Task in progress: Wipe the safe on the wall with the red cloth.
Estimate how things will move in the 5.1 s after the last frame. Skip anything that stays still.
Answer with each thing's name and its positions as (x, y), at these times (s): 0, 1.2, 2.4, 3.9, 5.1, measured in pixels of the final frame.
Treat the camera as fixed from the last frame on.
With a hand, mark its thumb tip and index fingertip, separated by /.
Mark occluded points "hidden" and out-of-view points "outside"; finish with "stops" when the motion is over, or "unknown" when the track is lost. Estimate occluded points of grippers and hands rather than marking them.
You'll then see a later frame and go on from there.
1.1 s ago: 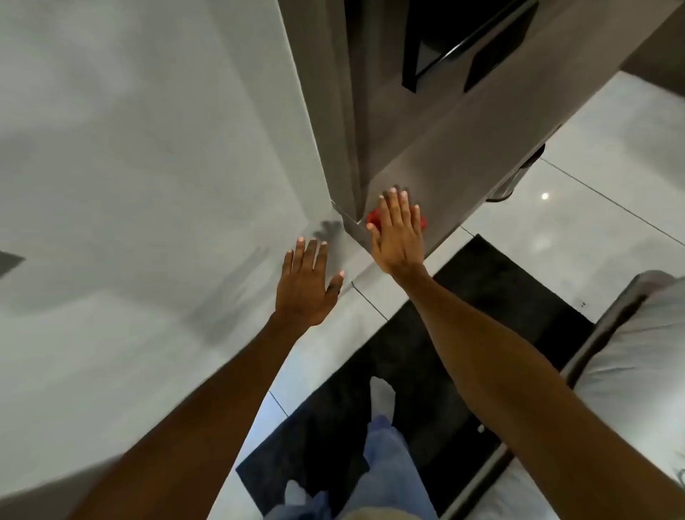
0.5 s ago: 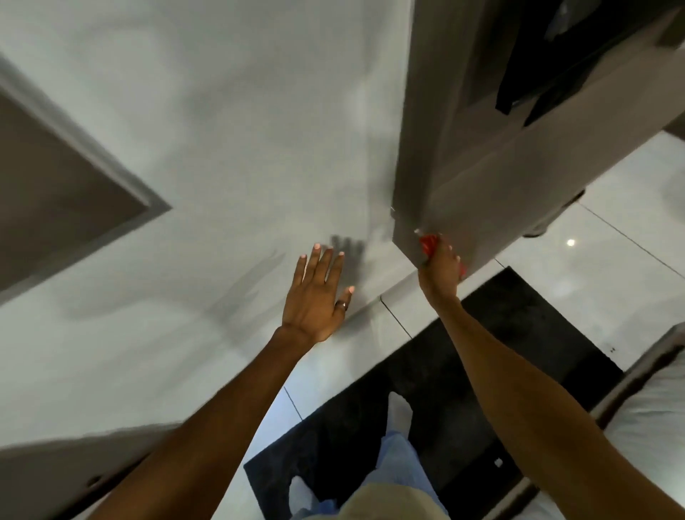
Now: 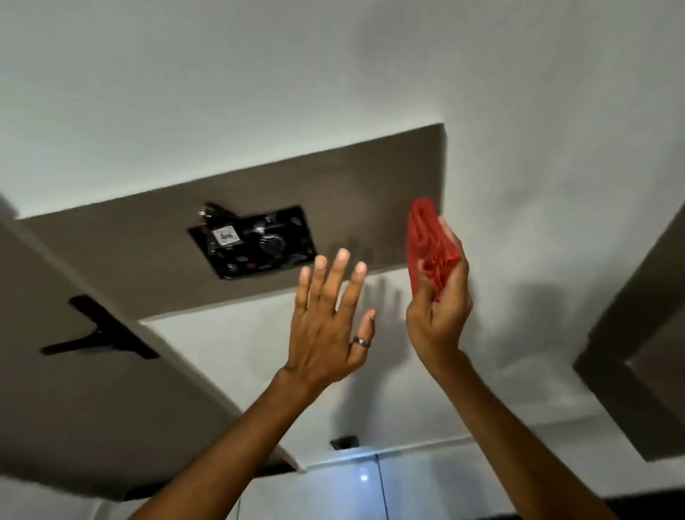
red cloth: (430, 247) (281, 237) (276, 228) (299, 198) (225, 261)
left hand: (368, 305)/(353, 258) (180, 248)/(149, 205) (175, 244)/(138, 208) (179, 242)/(137, 208) (178, 242)/(132, 208)
right hand: (426, 266)/(442, 232) (258, 258)/(247, 220) (248, 236)/(247, 198) (265, 195)/(271, 158) (191, 266)/(194, 233)

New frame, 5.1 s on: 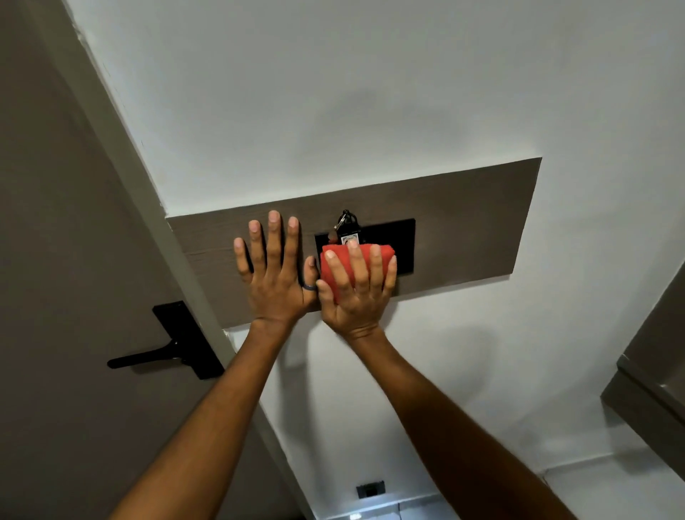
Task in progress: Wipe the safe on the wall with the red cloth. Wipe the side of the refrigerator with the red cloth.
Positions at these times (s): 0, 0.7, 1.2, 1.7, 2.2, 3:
red cloth: (356, 268) (365, 265) (378, 269) (385, 249) (458, 349) outside
left hand: (304, 252)/(281, 217) (303, 257)/(282, 221) (302, 257)/(281, 221) (302, 257)/(282, 220) (409, 380)/(398, 343) (654, 385)/(625, 360)
right hand: (323, 272)/(332, 242) (337, 274)/(342, 248) (351, 274)/(360, 247) (359, 258)/(363, 226) (468, 336)/(459, 322) outside

